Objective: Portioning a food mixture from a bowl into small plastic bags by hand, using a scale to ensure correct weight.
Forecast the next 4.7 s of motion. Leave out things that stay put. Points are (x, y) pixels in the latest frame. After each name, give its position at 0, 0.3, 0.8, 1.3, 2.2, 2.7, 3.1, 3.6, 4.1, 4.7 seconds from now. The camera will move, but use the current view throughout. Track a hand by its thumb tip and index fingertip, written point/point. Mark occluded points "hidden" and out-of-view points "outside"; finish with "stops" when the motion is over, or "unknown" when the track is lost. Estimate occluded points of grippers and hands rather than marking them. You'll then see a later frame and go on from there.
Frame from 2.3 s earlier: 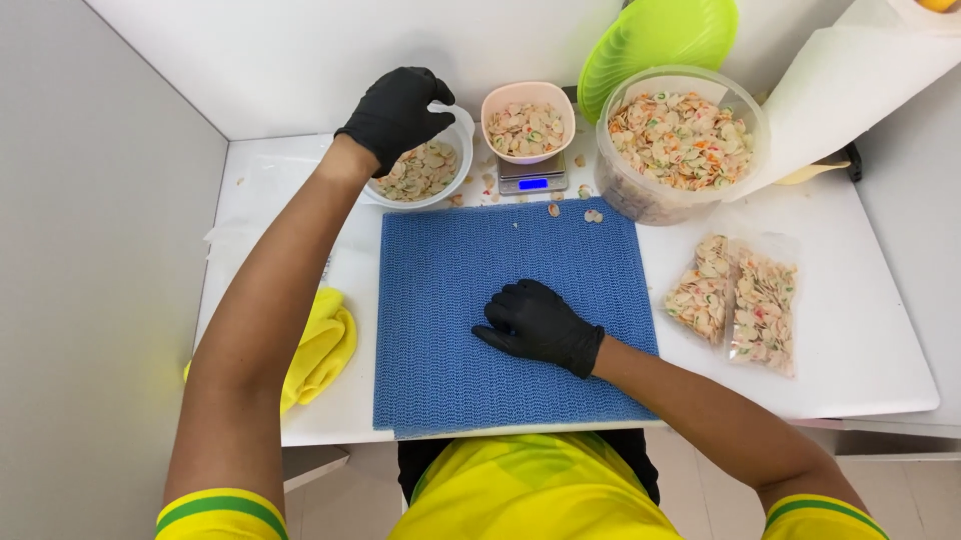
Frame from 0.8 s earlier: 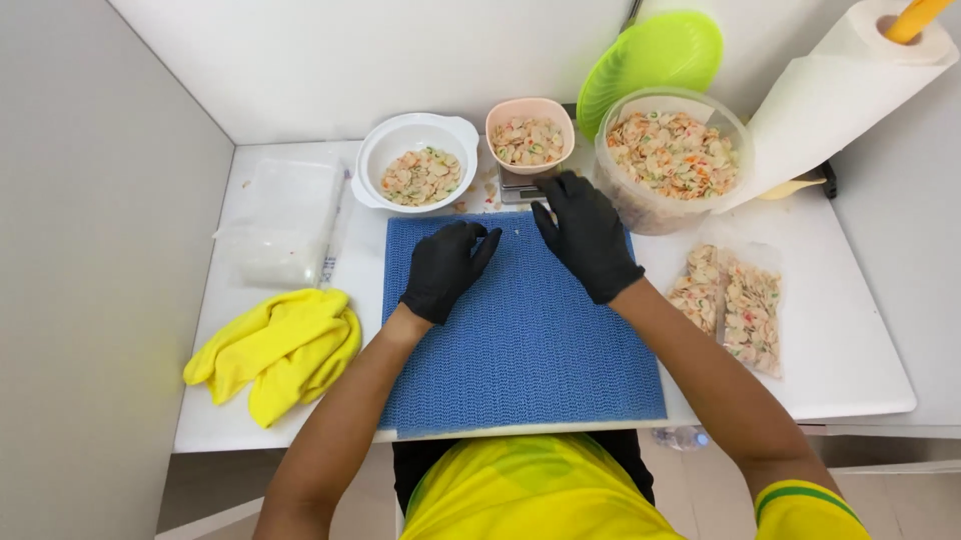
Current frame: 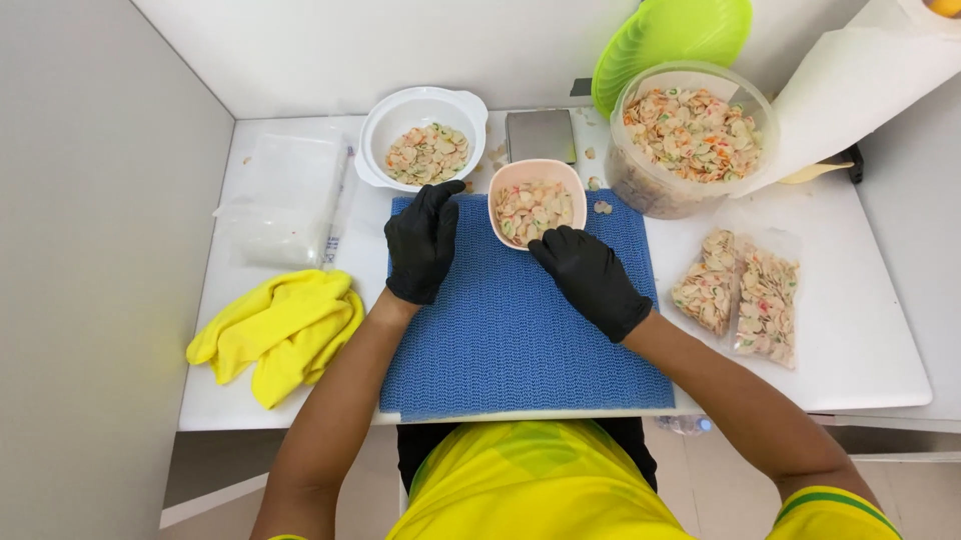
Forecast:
small clear plastic bag: hidden hidden hidden (293, 95) (535, 98) (486, 190) (487, 213) (471, 264) (447, 127) (472, 111)
left hand: (451, 199)/(464, 181) (463, 202)/(469, 188) (339, 186)/(280, 159) (271, 147)/(272, 148) (548, 198)/(475, 83) (559, 211)/(508, 111) (535, 259)/(510, 157) (511, 287)/(529, 197) (417, 185)/(389, 103) (496, 122)/(489, 91)
right hand: (546, 252)/(541, 255) (543, 268)/(533, 265) (522, 270)/(517, 256) (527, 268)/(523, 243) (561, 129)/(579, 101) (547, 178)/(571, 175) (543, 200)/(550, 160) (494, 311)/(486, 265) (463, 265)/(469, 146) (482, 242)/(473, 164)

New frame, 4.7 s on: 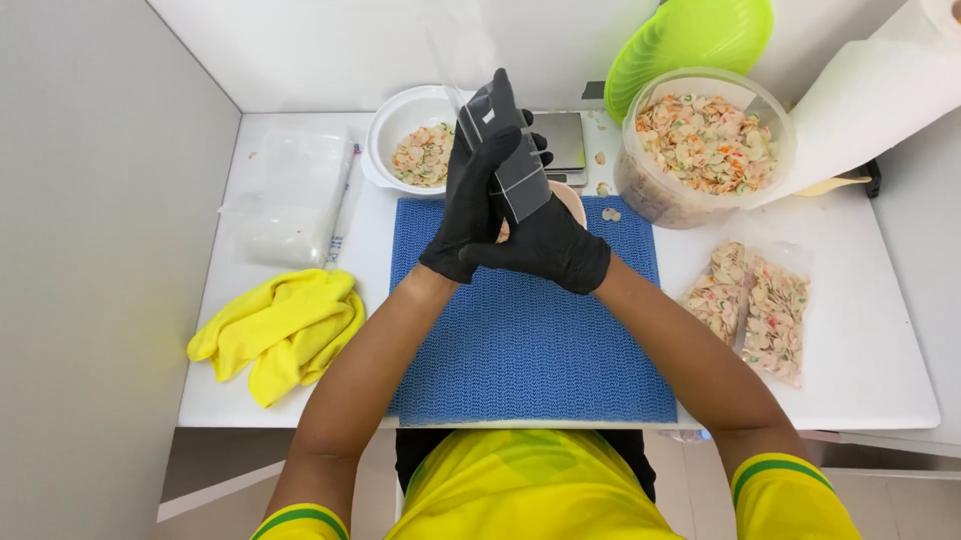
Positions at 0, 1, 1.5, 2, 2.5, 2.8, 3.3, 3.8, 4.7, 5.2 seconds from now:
small clear plastic bag: (483, 117) (472, 208) (486, 218) stops
left hand: (508, 129)/(501, 96) (496, 243)/(507, 161) (520, 249)/(513, 167) (514, 247)/(498, 165) (516, 242)/(501, 154) (526, 249)/(510, 165) (522, 252)/(507, 165) (525, 250)/(507, 163) (519, 244)/(501, 171) (519, 241)/(500, 171)
right hand: (489, 250)/(483, 170) (558, 202)/(544, 185) (537, 220)/(545, 218) (541, 217)/(546, 220) (545, 212)/(548, 198) (539, 217)/(543, 213) (550, 212)/(543, 204) (550, 207)/(547, 195) (548, 218)/(546, 208) (544, 190)/(544, 179)

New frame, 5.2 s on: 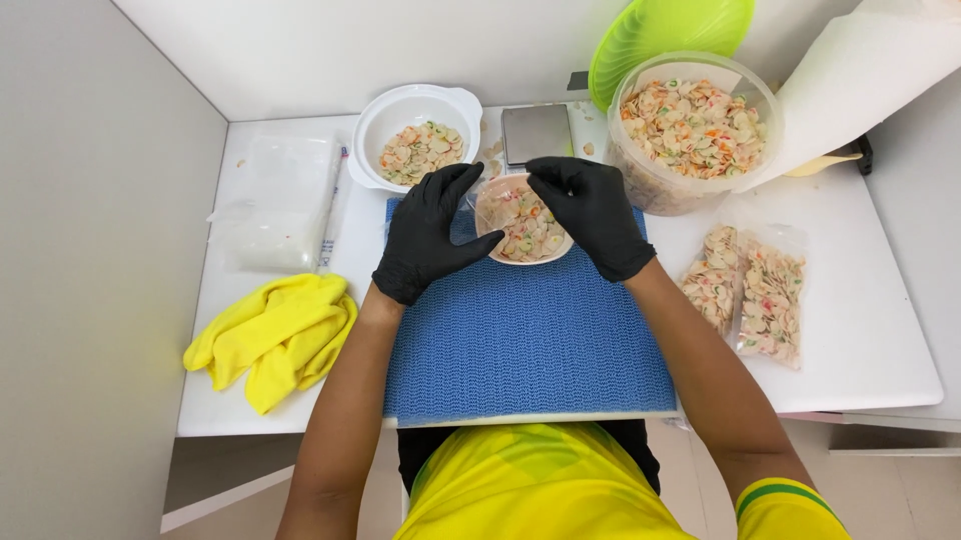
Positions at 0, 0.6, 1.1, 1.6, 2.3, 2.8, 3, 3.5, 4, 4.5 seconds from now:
right hand: (526, 181)/(526, 171) (527, 183)/(526, 174) (519, 184)/(524, 175) (532, 206)/(531, 198) (524, 220)/(529, 211) (532, 219)/(531, 211) (529, 199)/(525, 188) (523, 224)/(518, 213) (529, 231)/(522, 221) (532, 228)/(522, 215)

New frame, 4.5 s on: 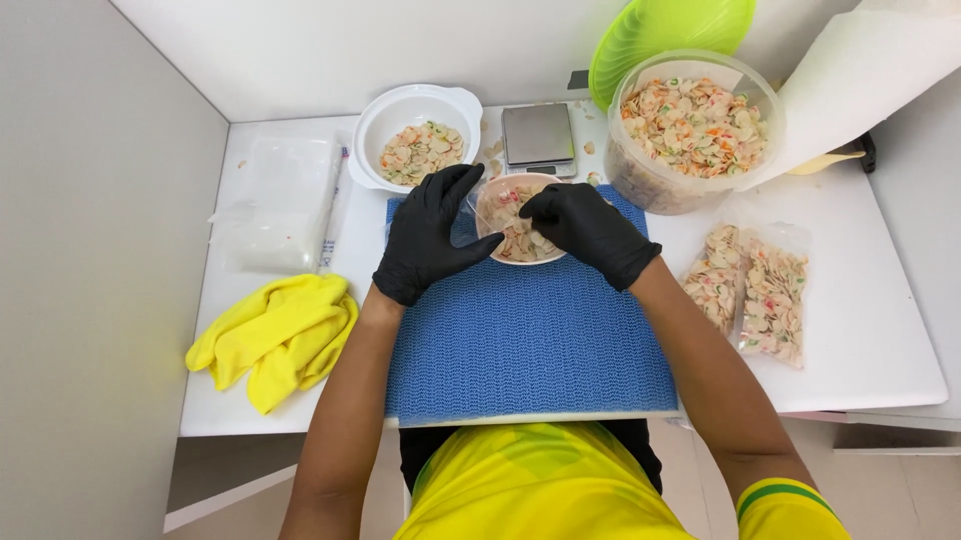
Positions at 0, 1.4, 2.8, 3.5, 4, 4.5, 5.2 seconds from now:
right hand: (533, 228)/(523, 214) (531, 183)/(526, 176) (525, 180)/(525, 171) (521, 183)/(517, 177) (523, 212)/(516, 204) (519, 225)/(518, 216) (519, 220)/(512, 211)

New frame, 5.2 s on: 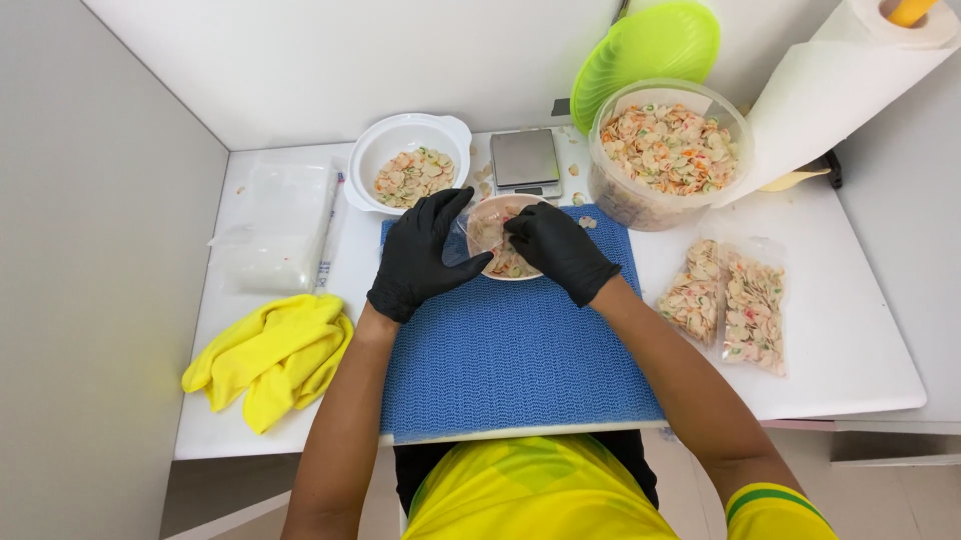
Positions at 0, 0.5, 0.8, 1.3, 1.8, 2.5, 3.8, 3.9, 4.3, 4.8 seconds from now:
right hand: (509, 238)/(503, 229) (501, 208)/(498, 194) (503, 236)/(501, 228) (499, 249)/(498, 228) (506, 203)/(505, 197) (515, 209)/(512, 196) (499, 207)/(498, 196) (509, 200)/(506, 190) (511, 237)/(506, 231) (520, 221)/(521, 209)

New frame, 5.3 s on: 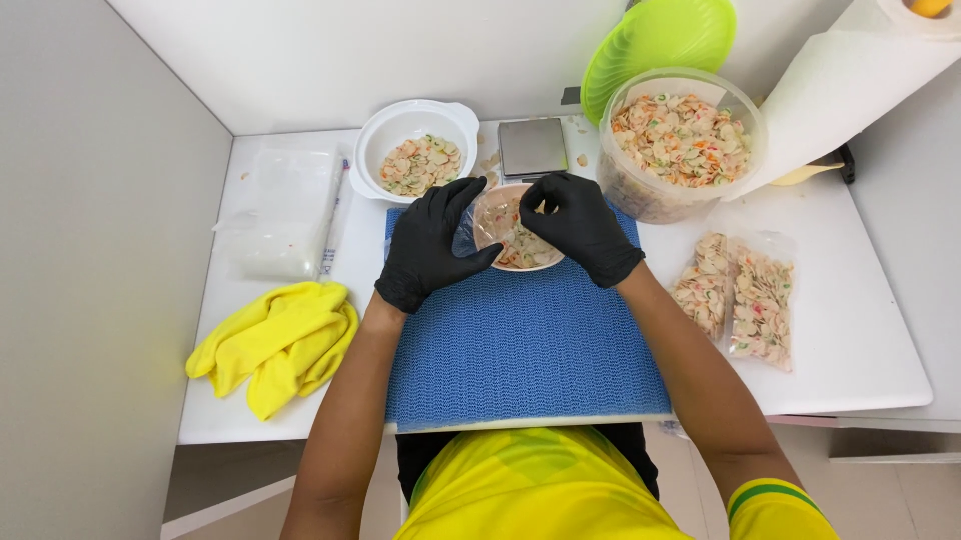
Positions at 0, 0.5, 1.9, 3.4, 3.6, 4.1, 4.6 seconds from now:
right hand: (513, 210)/(524, 206) (529, 235)/(524, 229) (513, 227)/(526, 223) (518, 219)/(519, 215) (511, 198)/(522, 198) (506, 204)/(505, 196) (585, 187)/(610, 159)

